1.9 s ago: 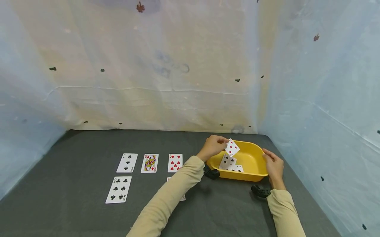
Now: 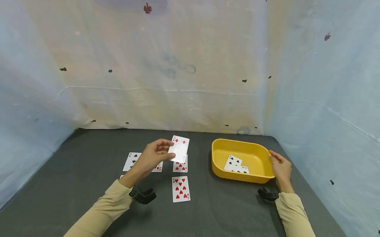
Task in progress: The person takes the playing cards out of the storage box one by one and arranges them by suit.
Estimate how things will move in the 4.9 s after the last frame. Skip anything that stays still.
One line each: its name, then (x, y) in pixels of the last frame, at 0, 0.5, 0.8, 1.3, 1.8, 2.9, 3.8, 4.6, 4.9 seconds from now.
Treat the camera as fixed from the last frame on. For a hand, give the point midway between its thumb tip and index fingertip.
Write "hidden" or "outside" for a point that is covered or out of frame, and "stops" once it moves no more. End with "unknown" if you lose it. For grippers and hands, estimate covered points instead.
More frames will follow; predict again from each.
five of diamonds card: (179, 149) (162, 163) (157, 170) (152, 181) (151, 185) stops
left hand: (171, 151) (155, 165) (151, 172) (148, 183) (146, 187) (148, 181) (193, 157) (227, 148) (236, 148)

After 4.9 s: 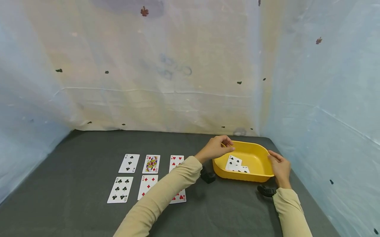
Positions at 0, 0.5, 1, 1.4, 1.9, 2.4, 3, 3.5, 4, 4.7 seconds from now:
three of spades card: (233, 163) (233, 163) (233, 163) (236, 165) (237, 164) (240, 165) (240, 165) (239, 159) (240, 153) (236, 147)
left hand: (232, 149) (237, 154) (240, 163) (236, 166) (233, 167) (234, 167) (234, 166) (232, 158) (233, 152) (232, 149)

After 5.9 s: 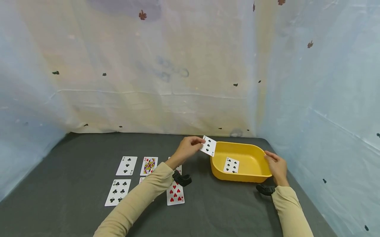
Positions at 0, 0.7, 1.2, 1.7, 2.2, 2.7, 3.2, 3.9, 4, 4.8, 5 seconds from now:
three of spades card: (208, 145) (199, 149) (200, 158) (196, 163) stops
left hand: (202, 144) (193, 150) (193, 159) (191, 166) (191, 167) (192, 165) (200, 155) (223, 149) (225, 149) (236, 160) (237, 162)

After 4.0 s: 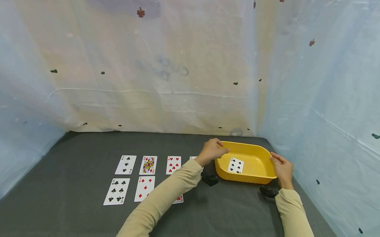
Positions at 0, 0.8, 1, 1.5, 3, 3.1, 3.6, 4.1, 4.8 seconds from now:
six of spades card: (236, 166) (236, 166) (236, 166) (237, 165) (238, 163) (237, 162) (238, 158) (237, 150) (234, 146)
left hand: (225, 149) (236, 159) (237, 162) (235, 164) (230, 164) (230, 162) (232, 155) (232, 149) (229, 144)

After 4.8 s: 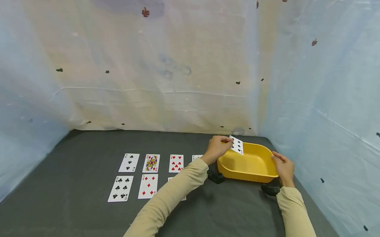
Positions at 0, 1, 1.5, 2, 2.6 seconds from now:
six of spades card: (236, 145) (218, 148) (207, 163) (203, 180) (201, 184)
left hand: (231, 143) (212, 151) (202, 166) (197, 184) (194, 189)

